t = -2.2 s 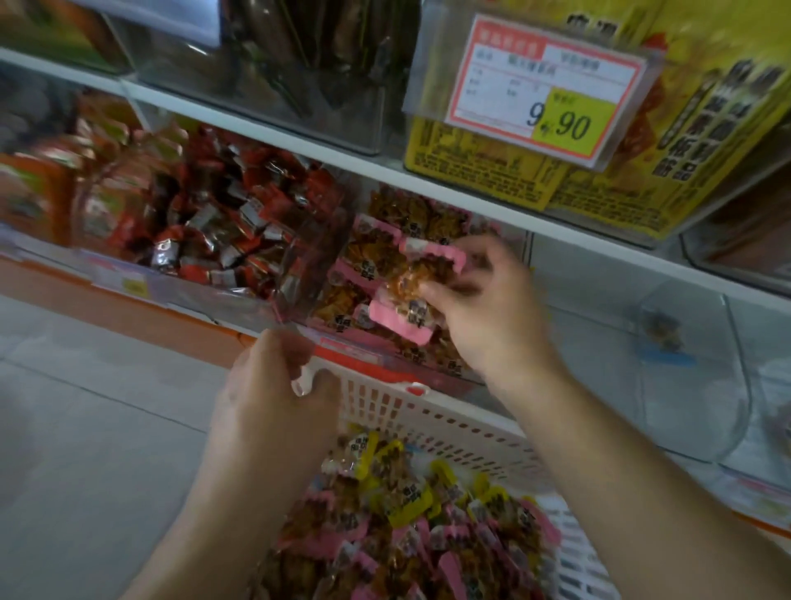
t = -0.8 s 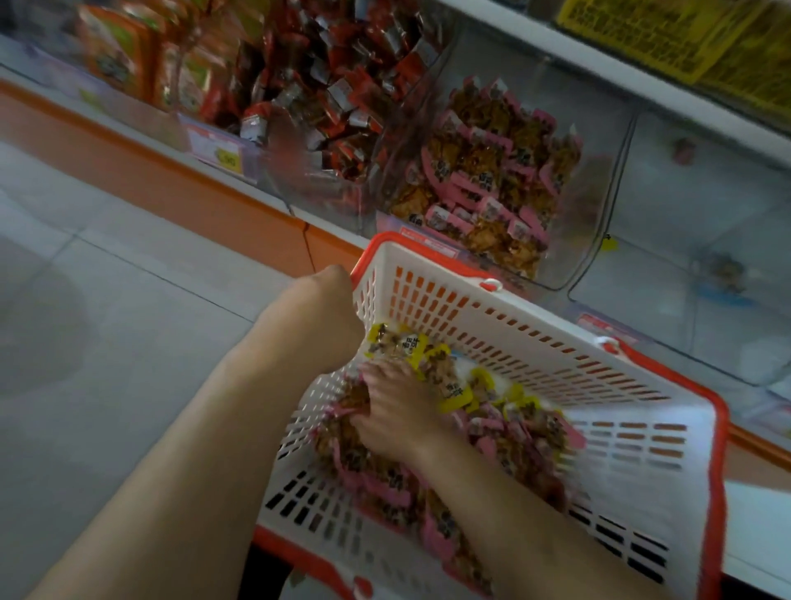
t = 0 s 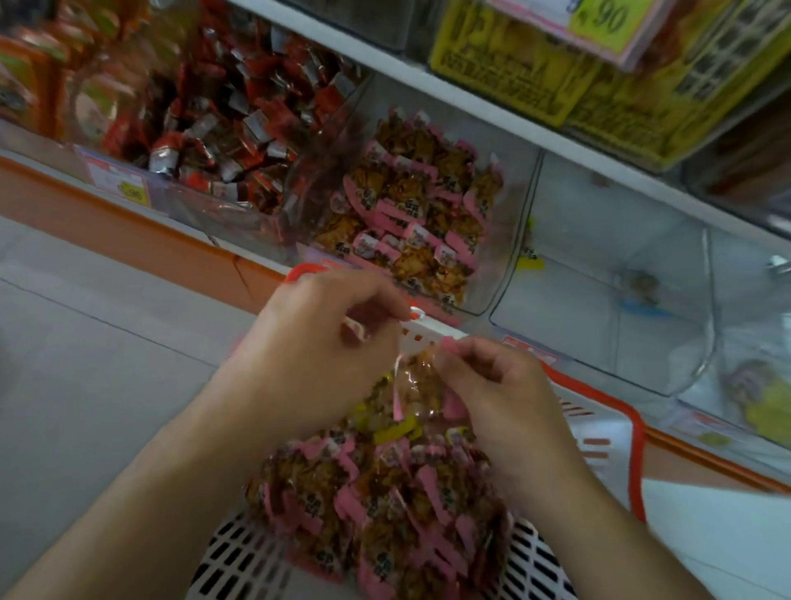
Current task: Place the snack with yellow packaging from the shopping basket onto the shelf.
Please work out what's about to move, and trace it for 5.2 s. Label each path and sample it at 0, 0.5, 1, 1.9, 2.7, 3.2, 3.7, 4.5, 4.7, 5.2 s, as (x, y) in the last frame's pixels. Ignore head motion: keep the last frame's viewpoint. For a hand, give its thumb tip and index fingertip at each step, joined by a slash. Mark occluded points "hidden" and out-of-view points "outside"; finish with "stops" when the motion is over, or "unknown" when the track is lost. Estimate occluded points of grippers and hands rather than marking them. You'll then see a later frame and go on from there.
pink-edged snack packet: (423, 386) (454, 312) (486, 311) (445, 190) (451, 199) (451, 199) (451, 199) (451, 199) (451, 199) hidden
pink-edged snack packet: hidden hidden hidden hidden hidden hidden hidden (452, 343) (454, 331) (488, 178)
left hand: (399, 325)/(413, 314) (406, 297)/(431, 284) (469, 337)/(463, 350) (353, 271)/(371, 262) (295, 288)/(283, 247) (268, 343)/(271, 328) (281, 348)/(267, 321) (435, 356)/(435, 278) (432, 345)/(457, 301) (493, 190)/(499, 163)
right hand: (435, 346)/(421, 363) (501, 302)/(501, 290) (495, 300)/(501, 287) (423, 214)/(450, 180) (449, 313)/(435, 316) (432, 496)/(446, 430) (455, 496)/(463, 482) (472, 338)/(477, 327) (491, 318)/(495, 311) (521, 341)/(539, 301)

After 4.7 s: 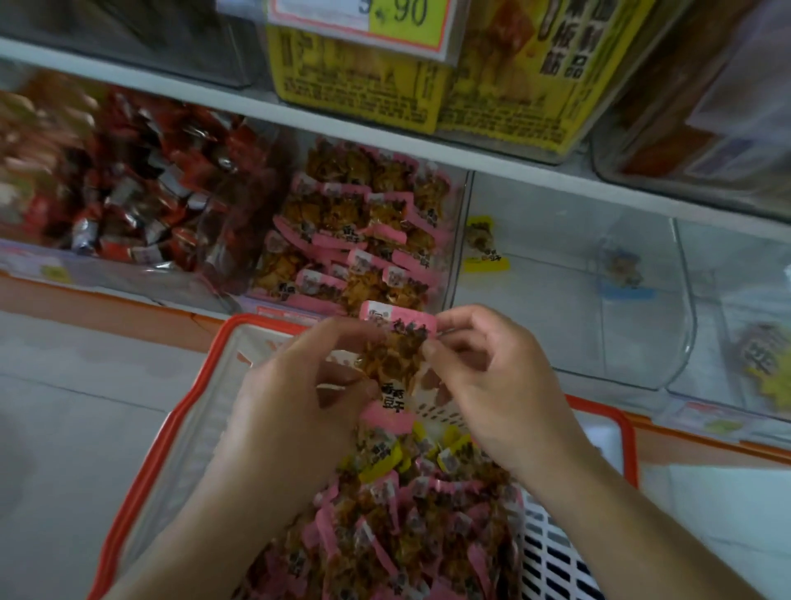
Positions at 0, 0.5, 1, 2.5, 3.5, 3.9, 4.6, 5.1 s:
pink-edged snack packet: (392, 365) (410, 191) (422, 228) stops
pink-edged snack packet: hidden hidden hidden (393, 422) (382, 362) (304, 250) (271, 265) (271, 264)
left hand: (369, 385)/(380, 335) (419, 202)/(421, 173) (421, 235)/(418, 200) (325, 370)/(351, 407) (335, 354)/(341, 329) (269, 393)/(223, 367) (259, 387)/(217, 366) (200, 404)/(200, 394)
right hand: (430, 344)/(431, 335) (472, 360)/(488, 312) (469, 360)/(478, 325) (389, 440)/(374, 404) (387, 383)/(399, 334) (300, 259)/(315, 223) (274, 277)/(281, 253) (345, 482)/(324, 468)

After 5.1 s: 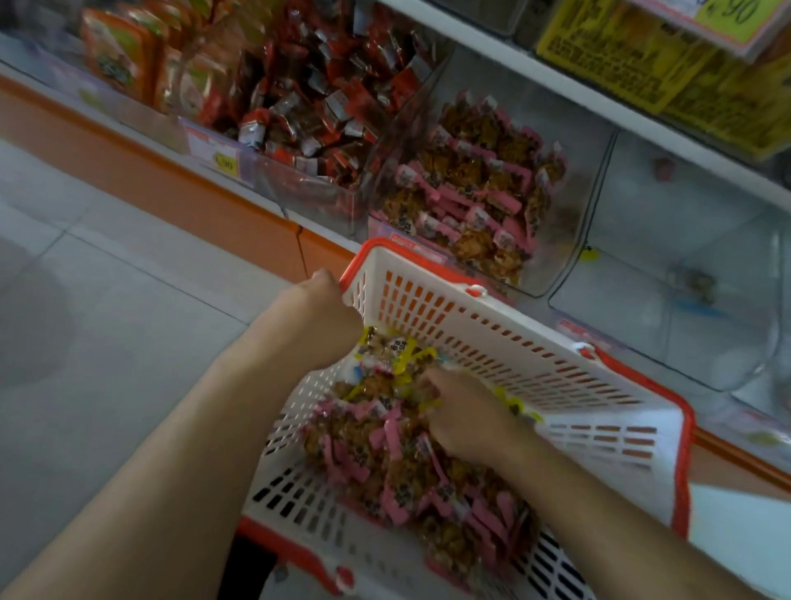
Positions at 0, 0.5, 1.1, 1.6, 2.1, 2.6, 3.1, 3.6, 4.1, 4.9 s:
pink-edged snack packet: hidden (432, 400) (495, 349) (506, 310) (441, 217) (431, 219) (436, 225) stops
pink-edged snack packet: hidden hidden hidden hidden hidden hidden hidden (453, 376) (509, 332) (469, 222)
left hand: (342, 308)/(338, 301) (340, 299)/(326, 268) (510, 343)/(502, 319) (500, 317)/(497, 297) (393, 296)/(351, 256) (385, 290)/(357, 263) (360, 328)/(351, 301) (466, 315)/(467, 332) (504, 325)/(503, 302) (481, 232)/(501, 211)
right hand: (428, 407)/(408, 392) (451, 406)/(455, 402) (519, 302)/(518, 279) (516, 312)/(542, 280) (441, 217)/(458, 196) (446, 215)/(459, 201) (378, 470)/(420, 421) (469, 366)/(463, 354) (533, 307)/(535, 292) (585, 310)/(596, 287)

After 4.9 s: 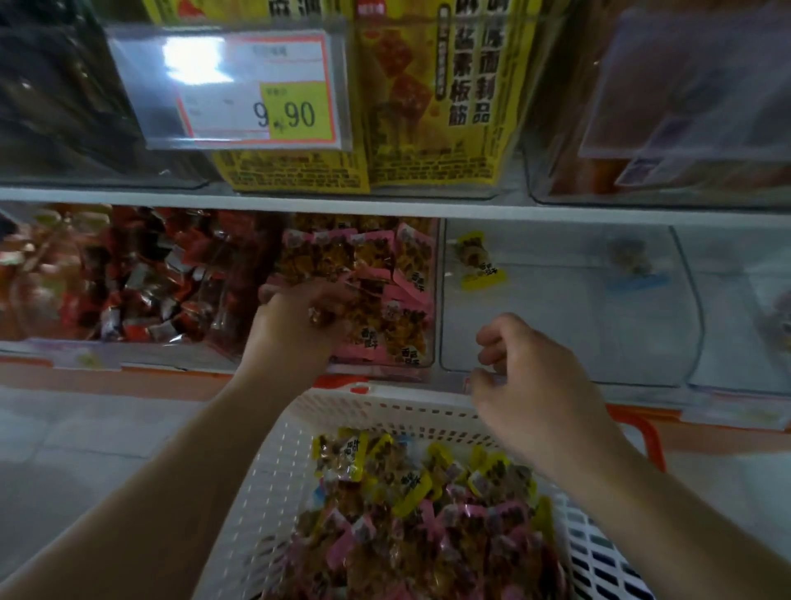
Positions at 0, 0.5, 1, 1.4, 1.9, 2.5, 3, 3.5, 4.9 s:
pink-edged snack packet: (336, 312) (360, 321) stops
pink-edged snack packet: hidden hidden hidden hidden (339, 490) (348, 425) (374, 327) (409, 321) (389, 327)
left hand: (347, 320)/(354, 294) (341, 331)/(352, 322) (229, 477)/(212, 427) (225, 493)/(215, 474) (269, 405)/(285, 411) (324, 397)/(303, 358) (362, 325)/(357, 294) (393, 325)/(399, 310) (222, 459)/(215, 433)
right hand: (470, 364)/(474, 333) (475, 365)/(476, 337) (450, 512)/(432, 517) outside/(344, 554) (354, 462)/(345, 465) (371, 441)/(381, 449) (471, 361)/(466, 355) (474, 365)/(465, 364) (330, 583)/(318, 553)

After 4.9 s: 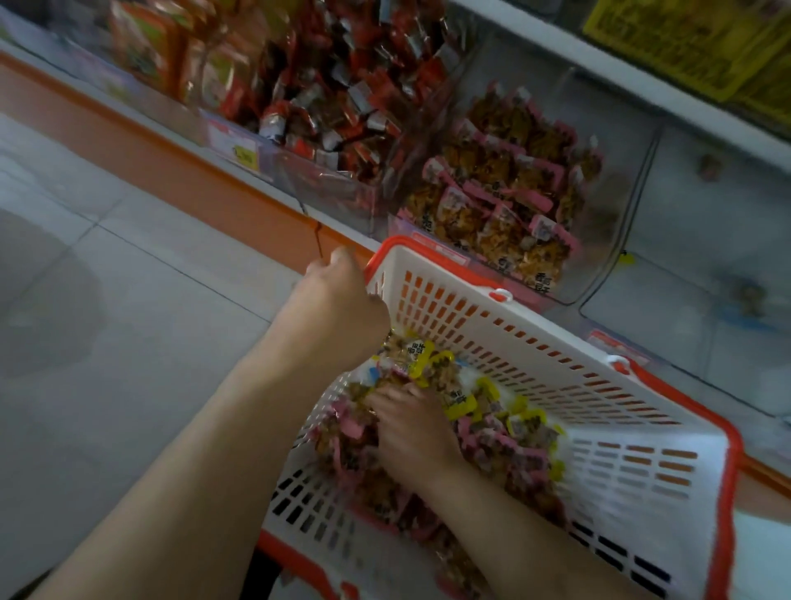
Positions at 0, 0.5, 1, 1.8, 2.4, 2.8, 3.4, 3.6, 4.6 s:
pink-edged snack packet: hidden (493, 348) (516, 319) (489, 105) stops
pink-edged snack packet: hidden hidden hidden hidden hidden hidden (337, 443) (365, 423) (553, 314)
left hand: (367, 298)/(357, 274) (496, 289)/(503, 303) (513, 308)/(501, 295) (403, 290)/(380, 272) (409, 288)/(383, 268) (363, 292)/(371, 278) (346, 326)/(352, 304) (349, 297)/(351, 285) (523, 285)/(529, 276)
right hand: (372, 443)/(369, 416) (560, 339)/(526, 300) (533, 326)/(543, 271) (488, 99)/(511, 75) (490, 100)/(513, 66) (493, 294)/(476, 271) (336, 450)/(342, 472) (391, 419)/(394, 447) (547, 328)/(565, 283)

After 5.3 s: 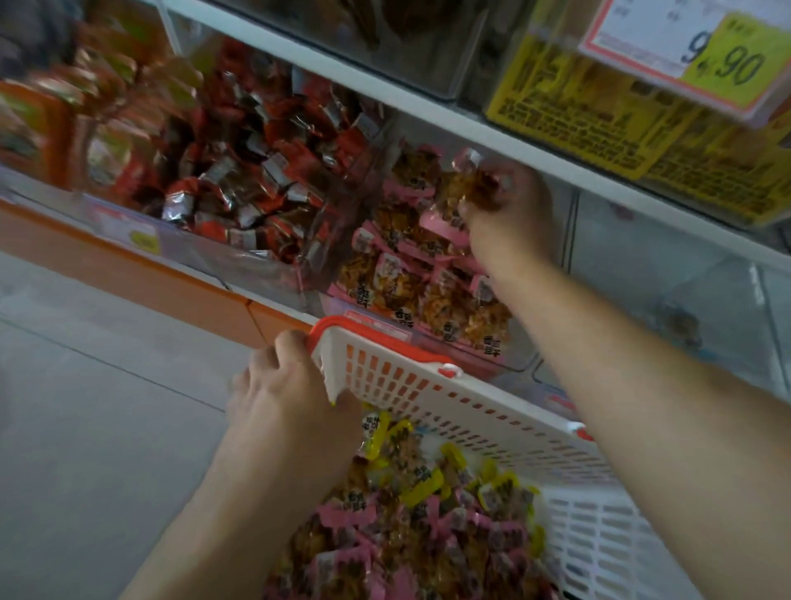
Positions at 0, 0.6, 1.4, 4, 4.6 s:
pink-edged snack packet: (461, 198) (450, 168) (452, 181) stops
left hand: (345, 387)/(313, 346) (355, 371)/(314, 335) (287, 417)/(295, 377) (494, 210)/(505, 176) (314, 424)/(349, 351)
right hand: (461, 197)/(481, 172) (459, 180)/(466, 157) (351, 536)/(354, 471) (544, 415)/(564, 360) (514, 462)/(502, 457)

